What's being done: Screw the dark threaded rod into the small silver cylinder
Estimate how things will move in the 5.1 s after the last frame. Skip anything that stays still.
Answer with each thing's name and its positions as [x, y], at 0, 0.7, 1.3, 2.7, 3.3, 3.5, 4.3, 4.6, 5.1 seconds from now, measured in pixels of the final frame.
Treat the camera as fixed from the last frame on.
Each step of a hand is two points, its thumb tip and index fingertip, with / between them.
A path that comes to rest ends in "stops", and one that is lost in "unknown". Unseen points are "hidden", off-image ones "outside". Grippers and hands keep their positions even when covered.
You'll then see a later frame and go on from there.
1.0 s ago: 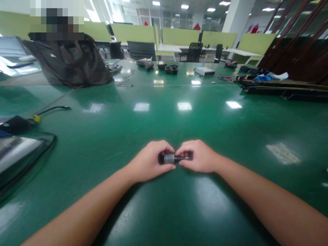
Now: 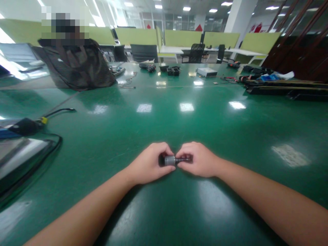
right hand: [180, 165]/[177, 162] [179, 164]/[176, 162] [181, 165]/[179, 164] [193, 157]/[192, 157] [181, 164]/[177, 158] [181, 162]/[178, 161] [180, 164]/[179, 163] [180, 165]/[179, 163] [181, 164]/[181, 163]

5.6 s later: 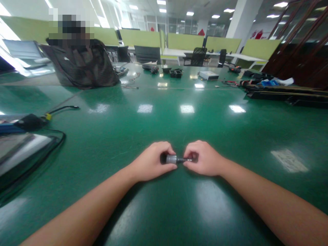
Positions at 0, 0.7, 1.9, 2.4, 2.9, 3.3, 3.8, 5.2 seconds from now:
right hand: [186, 164]/[188, 162] [191, 163]/[193, 161] [183, 164]/[179, 161] [181, 164]/[179, 162] [180, 163]/[178, 161] [181, 164]/[180, 162] [183, 164]/[183, 163] [194, 157]/[194, 157]

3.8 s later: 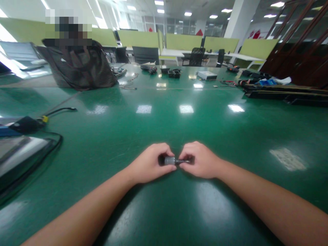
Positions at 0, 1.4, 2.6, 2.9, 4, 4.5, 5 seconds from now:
right hand: [182, 166]/[181, 164] [193, 158]/[192, 158] [180, 163]/[177, 160] [180, 162]/[177, 160] [182, 163]/[182, 161] [186, 163]/[187, 162] [190, 163]/[190, 162]

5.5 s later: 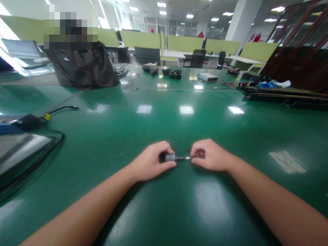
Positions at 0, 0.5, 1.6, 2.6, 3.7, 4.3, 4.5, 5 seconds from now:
right hand: [193, 161]/[193, 161] [179, 163]/[177, 160] [180, 163]/[178, 161] [184, 163]/[182, 162] [190, 157]/[188, 157] [188, 156]/[187, 155] [184, 158]/[182, 156] [181, 161]/[179, 158]

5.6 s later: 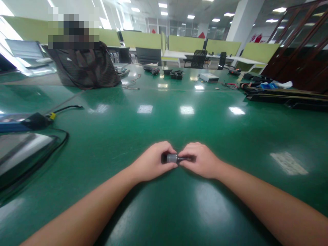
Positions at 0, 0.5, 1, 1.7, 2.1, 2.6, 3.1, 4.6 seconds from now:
right hand: [181, 163]/[179, 161] [182, 163]/[180, 162] [183, 162]/[182, 162] [185, 163]/[187, 163] [189, 162]/[189, 162] [197, 158]/[197, 158] [184, 165]/[181, 161] [182, 162]/[179, 160]

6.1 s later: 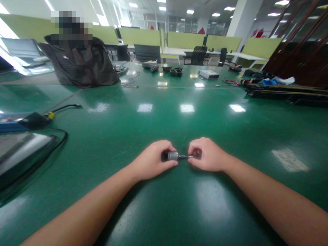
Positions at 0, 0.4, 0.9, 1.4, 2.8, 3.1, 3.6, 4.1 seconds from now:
right hand: [192, 160]/[192, 159] [197, 159]/[197, 158] [182, 165]/[180, 159] [183, 161]/[181, 158] [186, 160]/[183, 160] [184, 162]/[185, 161] [189, 161]/[190, 161] [197, 160]/[197, 160]

